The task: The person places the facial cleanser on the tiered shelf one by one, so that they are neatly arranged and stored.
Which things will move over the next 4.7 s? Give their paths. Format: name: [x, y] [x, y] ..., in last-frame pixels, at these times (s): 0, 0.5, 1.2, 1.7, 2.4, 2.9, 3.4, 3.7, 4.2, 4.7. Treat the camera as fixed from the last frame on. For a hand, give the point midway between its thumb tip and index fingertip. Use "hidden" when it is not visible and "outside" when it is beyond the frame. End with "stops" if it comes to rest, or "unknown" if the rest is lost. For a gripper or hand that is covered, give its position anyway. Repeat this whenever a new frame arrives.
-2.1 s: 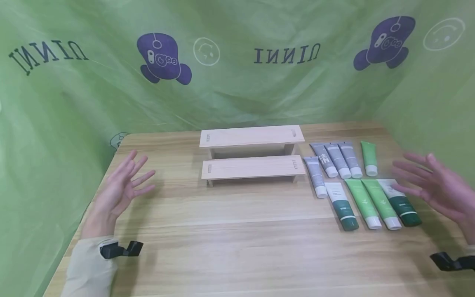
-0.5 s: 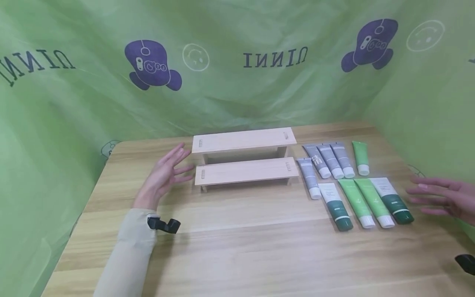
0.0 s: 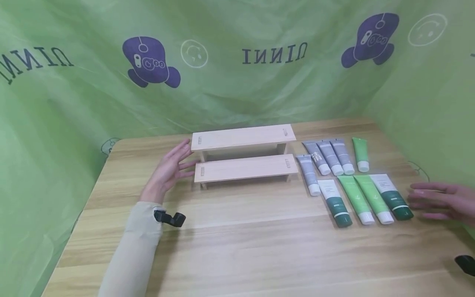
white and dark green cleanser tube: [391, 196] [391, 196] [389, 196] [390, 196] [392, 190] [358, 177] [292, 163] [256, 153] [224, 128] [201, 121]
right hand: [419, 191] [405, 198] [401, 194] [402, 194] [404, 191] [366, 178] [297, 167] [260, 158] [227, 135] [204, 125]

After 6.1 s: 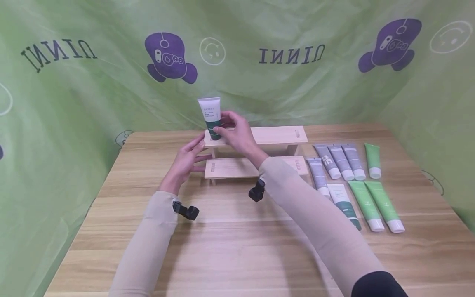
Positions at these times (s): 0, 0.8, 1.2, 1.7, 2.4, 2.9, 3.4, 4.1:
right hand: [215, 121] [240, 127] [277, 139] [333, 165] [395, 195] [401, 199] [391, 199] [387, 198]

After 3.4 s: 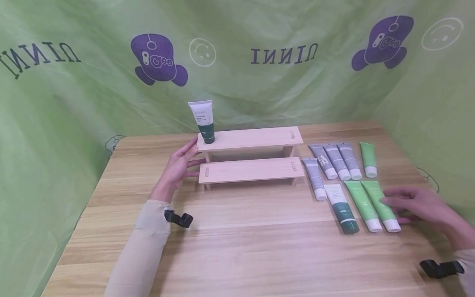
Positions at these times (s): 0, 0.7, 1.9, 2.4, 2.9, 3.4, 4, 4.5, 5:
light green cleanser tube with white cap: [381, 205] [380, 206] [363, 191] [313, 173] [268, 149] [244, 126] [227, 118] stops
right hand: [388, 197] [384, 197] [365, 181] [314, 169] [269, 146] [245, 124] [227, 115] [224, 114] [223, 115]

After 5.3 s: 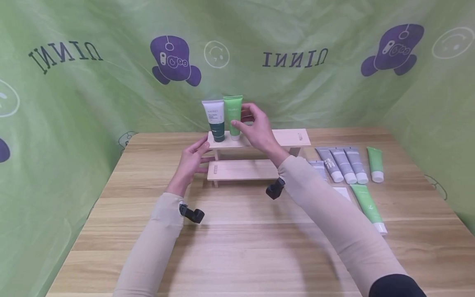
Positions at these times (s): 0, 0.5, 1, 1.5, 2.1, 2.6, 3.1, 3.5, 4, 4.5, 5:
light green cleanser tube with white cap: [369, 208] [369, 208] [369, 208] [369, 208] [369, 208] [369, 208] [369, 208] [369, 208] [355, 196] [354, 198] [360, 200]
right hand: [235, 115] [240, 119] [256, 127] [288, 143] [333, 166] [366, 188] [385, 196] [375, 200] [371, 199] [370, 201] [375, 200]

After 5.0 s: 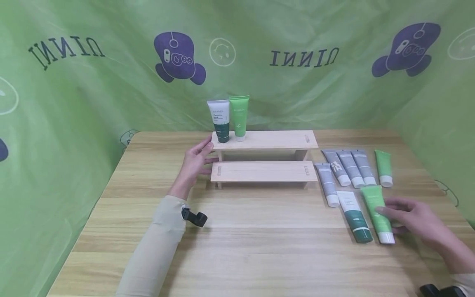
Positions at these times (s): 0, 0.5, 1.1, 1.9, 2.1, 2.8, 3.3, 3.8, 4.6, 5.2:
light green cleanser tube with white cap: [378, 214] [369, 200] [336, 174] [292, 135] [285, 128] [262, 117] [260, 118] stops
right hand: [384, 206] [374, 191] [340, 167] [294, 130] [286, 124] [264, 113] [262, 114] [260, 114] [262, 118] [290, 130]

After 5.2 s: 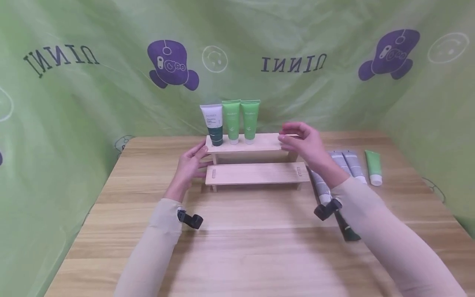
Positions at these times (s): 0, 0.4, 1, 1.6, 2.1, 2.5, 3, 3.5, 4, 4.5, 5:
white and dark green cleanser tube: [347, 227] [347, 227] [347, 227] [347, 227] [346, 213] [344, 213] [342, 213] [344, 214] [345, 211] [328, 194] [308, 168]
right hand: [282, 132] [310, 150] [342, 182] [361, 207] [355, 214] [352, 213] [348, 213] [350, 214] [349, 211] [332, 194] [312, 169]

